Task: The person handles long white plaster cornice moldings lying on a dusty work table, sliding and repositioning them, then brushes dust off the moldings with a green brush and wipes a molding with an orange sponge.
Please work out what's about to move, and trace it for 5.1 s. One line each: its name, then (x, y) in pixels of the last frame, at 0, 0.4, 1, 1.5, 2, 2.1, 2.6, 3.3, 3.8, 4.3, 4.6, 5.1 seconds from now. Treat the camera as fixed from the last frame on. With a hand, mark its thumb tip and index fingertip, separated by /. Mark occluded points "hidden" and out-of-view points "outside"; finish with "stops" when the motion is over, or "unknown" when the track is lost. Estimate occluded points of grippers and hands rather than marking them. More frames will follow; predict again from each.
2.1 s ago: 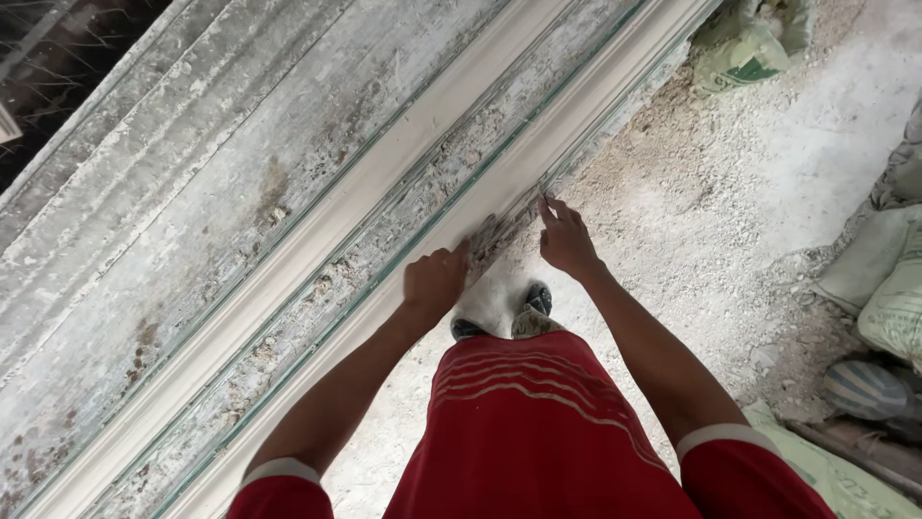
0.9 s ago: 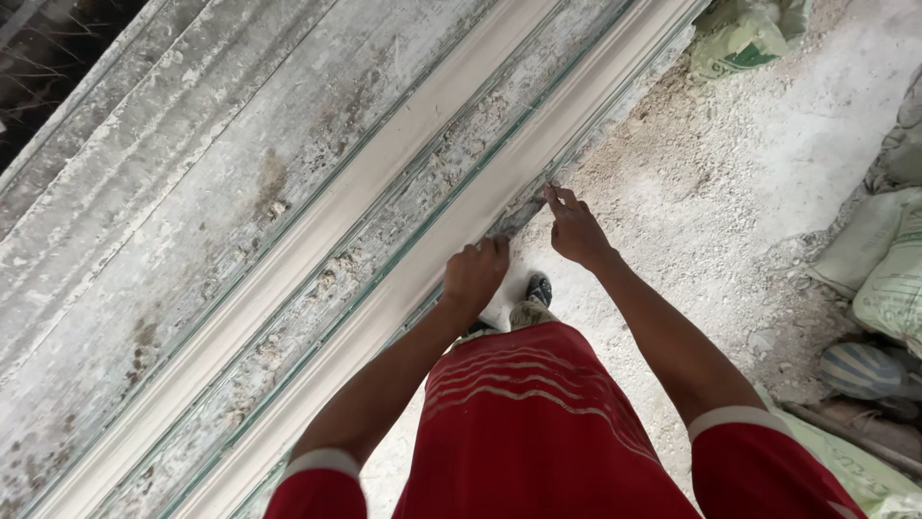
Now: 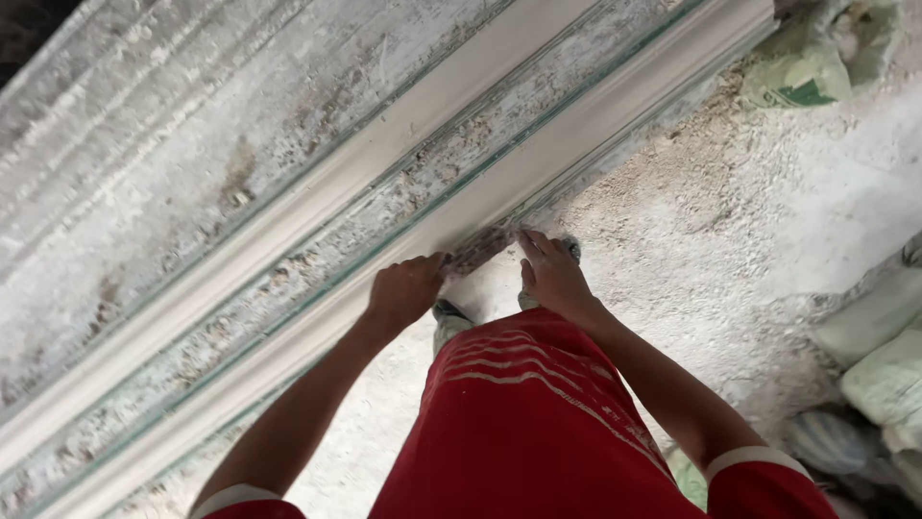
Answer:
putty knife with purple handle: (464, 258) (459, 260) (479, 246) (496, 233) (501, 215) (506, 211) (522, 209) (523, 204) (525, 205) (533, 185) (539, 190) (534, 198)
left hand: (448, 270)/(444, 255) (444, 273)/(437, 260) (458, 265)/(450, 251) (479, 250)/(470, 238) (488, 227)/(478, 220) (495, 226)/(487, 214) (498, 227)/(507, 203) (495, 226)/(506, 205) (504, 216)/(513, 197) (505, 205)/(513, 187) (513, 209)/(518, 192) (517, 214)/(522, 195)
right hand: (523, 264)/(520, 233) (587, 209)/(598, 171) (572, 185)/(619, 146) (577, 181)/(622, 144) (574, 180)/(620, 143) (572, 182)/(617, 144) (572, 186)/(614, 152) (572, 192)/(610, 160) (568, 194)/(607, 158) (570, 190)/(607, 157) (568, 190)/(607, 156) (563, 198)/(602, 162)

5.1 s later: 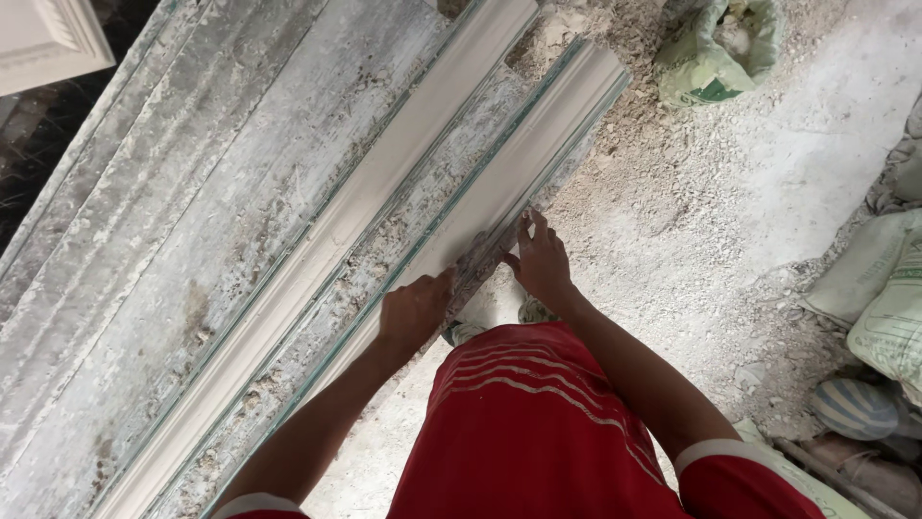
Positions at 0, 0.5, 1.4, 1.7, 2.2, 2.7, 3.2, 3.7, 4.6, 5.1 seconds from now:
putty knife with purple handle: (464, 268) (497, 213) (459, 267) (460, 271) (463, 284) (475, 268) (496, 242) (479, 246) (490, 223) (586, 112)
left hand: (451, 288)/(453, 268) (475, 227)/(477, 228) (436, 300)/(441, 279) (442, 301)/(442, 281) (438, 319)/(453, 292) (457, 300)/(468, 272) (473, 279)/(483, 252) (459, 274)/(465, 248) (479, 239)/(473, 222) (571, 140)/(564, 132)
right hand: (497, 256)/(523, 215) (497, 259)/(515, 226) (525, 203)/(561, 149) (531, 197)/(558, 145) (531, 197)/(560, 147) (530, 198)/(560, 145) (529, 197)/(562, 142) (531, 203)/(563, 150) (562, 169)/(603, 125) (626, 106)/(579, 118)

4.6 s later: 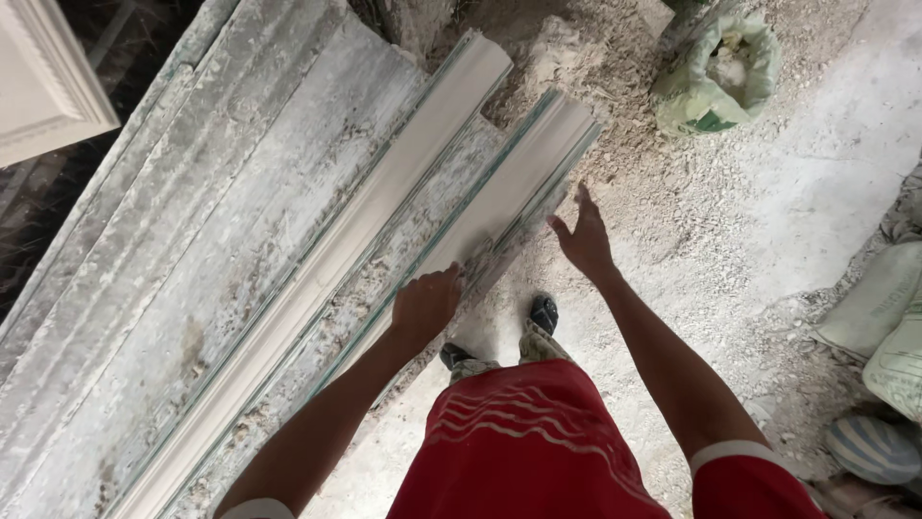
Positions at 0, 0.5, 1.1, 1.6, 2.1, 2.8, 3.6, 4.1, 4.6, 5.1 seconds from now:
putty knife with purple handle: (471, 264) (564, 155) (610, 119) (496, 259) (634, 113) (401, 445) (332, 503) (306, 504) (388, 447) (324, 502)
left hand: (460, 280)/(456, 262) (548, 185)/(542, 176) (602, 136)/(597, 143) (470, 295)/(484, 262) (631, 136)/(625, 120) (414, 444)/(426, 441) (365, 490)/(366, 483) (325, 474)/(341, 473) (405, 440)/(408, 436) (335, 482)/(343, 471)
right hand: (543, 211)/(582, 169) (604, 150)/(562, 159) (603, 160)/(557, 158) (587, 162)/(551, 162) (603, 181)/(604, 167) (473, 366)/(467, 359) (417, 442)/(415, 425) (430, 457)/(426, 441) (443, 447)/(444, 429) (437, 440)/(438, 419)

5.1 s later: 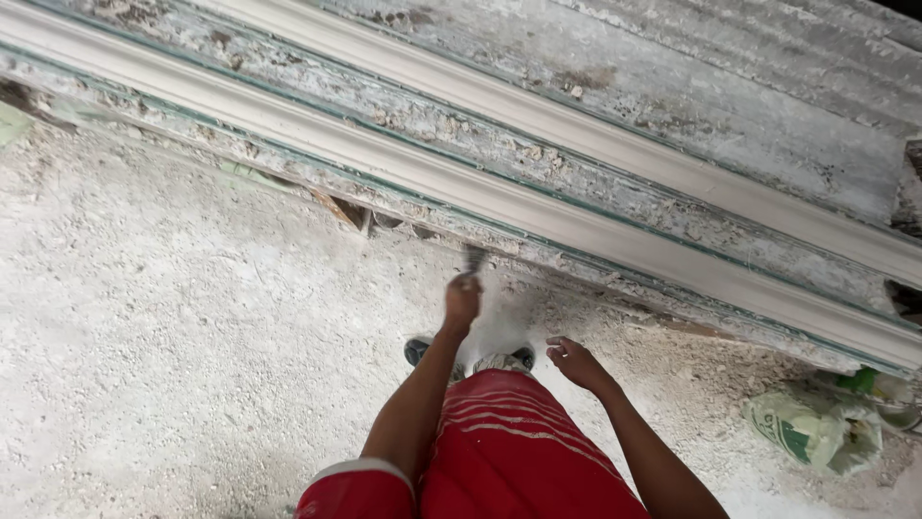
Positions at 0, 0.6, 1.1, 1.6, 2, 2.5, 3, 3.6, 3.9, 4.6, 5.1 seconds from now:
putty knife with purple handle: (473, 265) (376, 286) (275, 292) (31, 104) outside outside outside stops
green hand brush: hidden hidden hidden hidden hidden outside outside (3, 24) (25, 1) (167, 76) (8, 18)
left hand: (469, 265)/(475, 268) (379, 299)/(375, 294) (285, 308)/(288, 312) (57, 135)/(65, 139) outside outside outside outside outside (133, 71)/(153, 52) outside
right hand: (541, 345)/(543, 336) (469, 312)/(473, 309) (331, 266)/(338, 266) (145, 98)/(147, 102) (175, 20)/(194, 40) outside outside (81, 15)/(112, 18) (153, 17)/(191, 33) (180, 45)/(220, 54) (86, 28)/(111, 25)

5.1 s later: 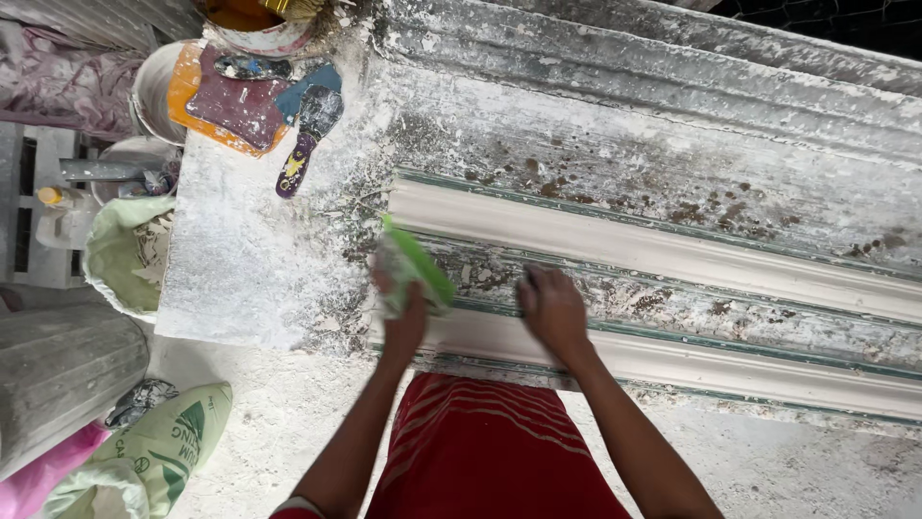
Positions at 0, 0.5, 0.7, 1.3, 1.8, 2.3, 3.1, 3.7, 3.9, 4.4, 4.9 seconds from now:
green hand brush: (409, 270) (376, 259) (337, 196) (409, 119) (411, 132) (447, 152) (627, 145) (419, 238) (666, 287) (579, 284) (381, 273)
left hand: (415, 280)/(402, 264) (375, 270)/(344, 231) (334, 205)/(301, 160) (434, 138)/(429, 126) (457, 132)/(446, 138) (481, 149)/(464, 134) (664, 159)/(649, 162) (458, 214)/(426, 186) (653, 291)/(638, 259) (596, 288)/(560, 259) (398, 291)/(357, 272)
right hand: (526, 287)/(532, 271) (509, 271)/(508, 256) (467, 261)/(477, 255) (579, 262)/(579, 258) (722, 242)/(719, 229) (774, 234)/(769, 216) (762, 216)/(776, 198) (774, 276)/(767, 259) (718, 266)/(712, 251) (709, 279)/(698, 263) (653, 294)/(650, 287)

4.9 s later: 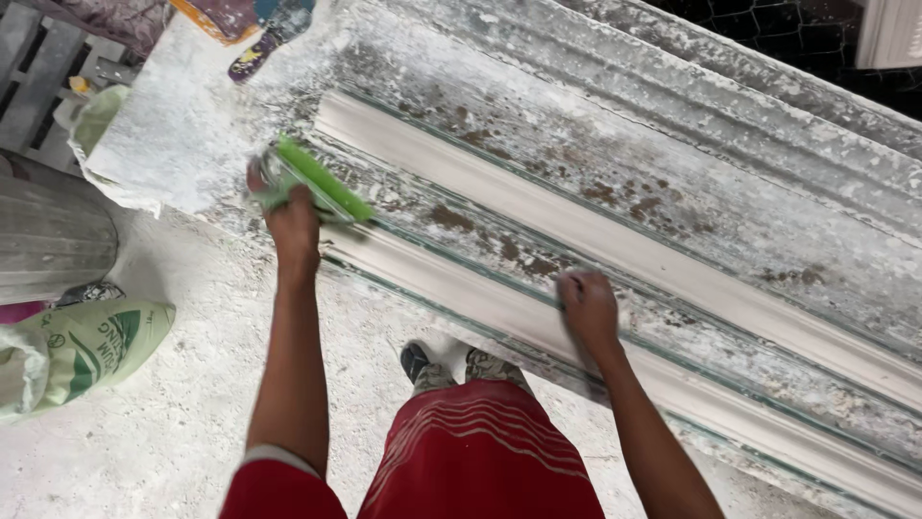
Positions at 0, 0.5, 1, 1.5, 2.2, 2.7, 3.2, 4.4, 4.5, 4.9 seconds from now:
green hand brush: (310, 185) (401, 291) (380, 239) (275, 197) (265, 249) (227, 244) (476, 339) (537, 272) (415, 201) (697, 370)
left hand: (310, 190)/(280, 166) (392, 301)/(371, 260) (371, 265)/(335, 229) (278, 205)/(246, 180) (285, 256)/(263, 223) (254, 264)/(225, 237) (452, 353)/(448, 310) (519, 282)/(522, 259) (440, 220)/(438, 200) (656, 352)/(652, 303)
right hand: (566, 277)/(568, 274) (486, 207)/(491, 209) (430, 178)/(434, 179) (508, 252)/(517, 260) (548, 379)/(535, 384) (600, 420)/(588, 411) (644, 416)/(632, 406) (699, 405)/(671, 404) (712, 399)/(689, 387) (749, 371)/(743, 353)

